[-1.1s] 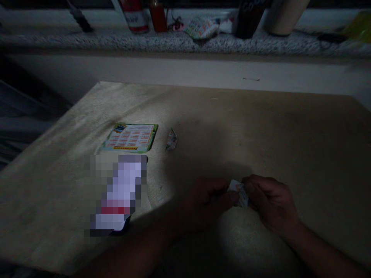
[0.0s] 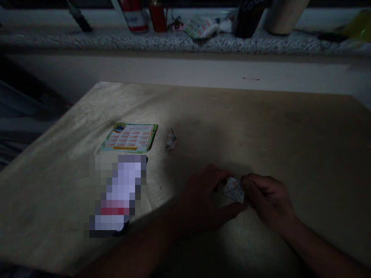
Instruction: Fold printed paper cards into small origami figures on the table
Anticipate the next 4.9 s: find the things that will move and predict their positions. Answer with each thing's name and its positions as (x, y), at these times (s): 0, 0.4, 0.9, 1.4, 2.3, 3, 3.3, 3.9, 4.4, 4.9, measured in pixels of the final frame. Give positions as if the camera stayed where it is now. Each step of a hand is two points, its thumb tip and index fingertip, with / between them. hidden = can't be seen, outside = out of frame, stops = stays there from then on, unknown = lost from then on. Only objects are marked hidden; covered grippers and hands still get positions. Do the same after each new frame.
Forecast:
folded printed paper card: (234, 190) (234, 192) (236, 189) (237, 199) (236, 195) (239, 201) (239, 205) (236, 202) stops
left hand: (247, 209)/(234, 182) (246, 208)/(236, 186) (238, 193)/(231, 193) (242, 196)/(231, 199) (246, 203)/(232, 205) (240, 205)/(231, 215) (248, 210)/(234, 223) (241, 207)/(230, 221) (239, 204)/(225, 218) (236, 205)/(224, 218)
right hand: (241, 181)/(247, 203) (240, 181)/(249, 203) (241, 195)/(240, 206) (243, 199)/(243, 214) (238, 198)/(238, 215) (240, 201)/(245, 219) (239, 199)/(241, 222) (240, 197)/(240, 220) (241, 195)/(241, 219) (238, 199)/(241, 222)

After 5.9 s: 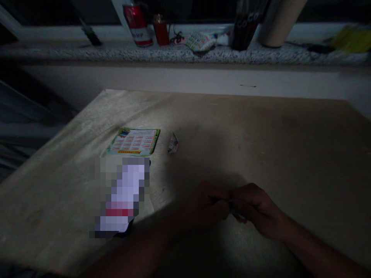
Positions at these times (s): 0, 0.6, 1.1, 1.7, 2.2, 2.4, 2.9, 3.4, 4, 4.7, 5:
folded printed paper card: (231, 206) (232, 202) (230, 204) (231, 204) (231, 202) (231, 201) (232, 197) (233, 195) (243, 194) (237, 203) (229, 192)
left hand: (231, 207)/(226, 222) (232, 208)/(213, 214) (231, 212)/(216, 217) (231, 212)/(216, 217) (229, 206)/(216, 214) (231, 205)/(218, 214) (232, 206)/(220, 210) (230, 206)/(225, 207) (235, 200)/(227, 203) (228, 213)/(216, 216) (223, 203)/(214, 207)
right hand: (231, 205)/(240, 223) (233, 207)/(250, 218) (233, 209)/(249, 216) (236, 212)/(249, 219) (239, 211)/(254, 216) (239, 211)/(254, 216) (235, 206)/(250, 216) (234, 200)/(248, 214) (236, 197)/(247, 213) (231, 208)/(238, 217) (231, 197)/(228, 195)

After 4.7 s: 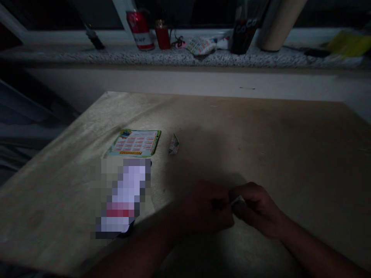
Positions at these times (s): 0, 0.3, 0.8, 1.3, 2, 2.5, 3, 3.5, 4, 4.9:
folded printed paper card: (237, 202) (229, 192) (230, 181) (238, 189) (231, 193) (231, 192) (233, 195) (233, 196) (232, 190) (231, 183)
left hand: (229, 213)/(217, 215) (224, 203)/(215, 207) (225, 186)/(219, 197) (233, 198)/(223, 209) (229, 201)/(223, 210) (230, 201)/(223, 207) (231, 201)/(227, 201) (233, 196)/(229, 200) (238, 199)/(231, 187) (228, 184)/(224, 177)
right hand: (232, 207)/(239, 216) (231, 196)/(228, 194) (235, 190)/(237, 177) (229, 196)/(237, 205) (229, 200)/(234, 211) (233, 200)/(249, 212) (235, 200)/(253, 213) (237, 203)/(254, 212) (237, 188)/(255, 207) (238, 188)/(241, 199)

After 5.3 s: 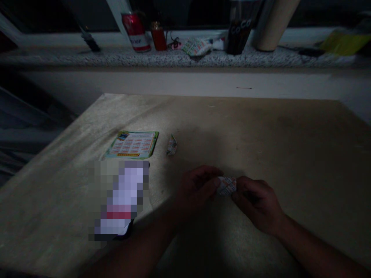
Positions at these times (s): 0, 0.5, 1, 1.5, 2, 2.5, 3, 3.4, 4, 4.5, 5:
folded printed paper card: (227, 185) (229, 188) (231, 202) (230, 200) (232, 203) (235, 208) (227, 195) (227, 191) (228, 185) (228, 187) (227, 188)
left hand: (221, 180)/(221, 177) (226, 187)/(217, 198) (234, 208)/(217, 214) (232, 195)/(230, 210) (233, 195)/(224, 213) (232, 201)/(227, 224) (229, 187)/(219, 203) (234, 203)/(228, 183) (227, 188)/(225, 190) (230, 190)/(227, 191) (233, 194)/(224, 194)
right hand: (232, 193)/(244, 204) (229, 199)/(245, 207) (232, 209)/(242, 218) (231, 198)/(237, 212) (233, 208)/(231, 213) (229, 213)/(236, 208) (229, 195)/(237, 200) (233, 186)/(236, 187) (230, 189)/(230, 193) (229, 187)/(231, 194) (229, 189)/(233, 195)

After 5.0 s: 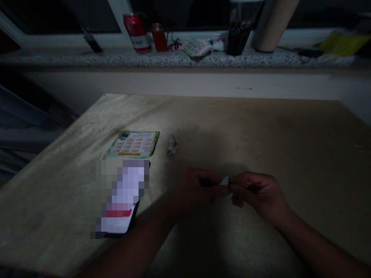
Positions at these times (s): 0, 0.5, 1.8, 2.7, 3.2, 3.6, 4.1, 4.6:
folded printed paper card: (227, 187) (227, 203) (241, 176) (237, 192) (230, 182) (232, 187) (232, 193) (231, 200)
left hand: (233, 192)/(224, 193) (232, 194)/(227, 199) (225, 187)/(223, 193) (240, 194)/(232, 199) (229, 184)/(225, 189) (234, 190)/(230, 194) (236, 194)/(231, 198) (237, 197)/(233, 206)
right hand: (229, 187)/(233, 194) (229, 194)/(236, 209) (252, 166)/(244, 172) (238, 176)/(234, 181) (237, 185)/(239, 199) (236, 191)/(242, 207) (236, 193)/(244, 211) (233, 197)/(238, 215)

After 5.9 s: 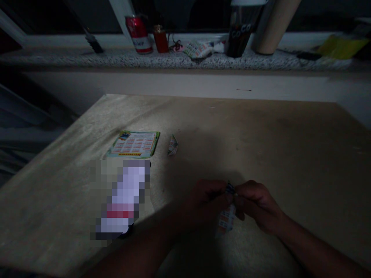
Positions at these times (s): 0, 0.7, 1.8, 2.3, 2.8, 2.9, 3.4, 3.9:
folded printed paper card: (227, 210) (228, 215) (222, 193) stops
left hand: (238, 198)/(236, 215) (230, 190)/(223, 201) (221, 183)/(220, 180) (220, 185)/(219, 182) (221, 186)/(219, 184) (221, 186)/(219, 184) (222, 188)/(220, 184) (223, 199)/(220, 182)
right hand: (234, 199)/(242, 222) (230, 203)/(243, 224) (226, 180)/(225, 183) (226, 183)/(224, 184) (226, 188)/(225, 188) (225, 189)/(224, 188) (225, 188)/(224, 187) (226, 192)/(224, 186)

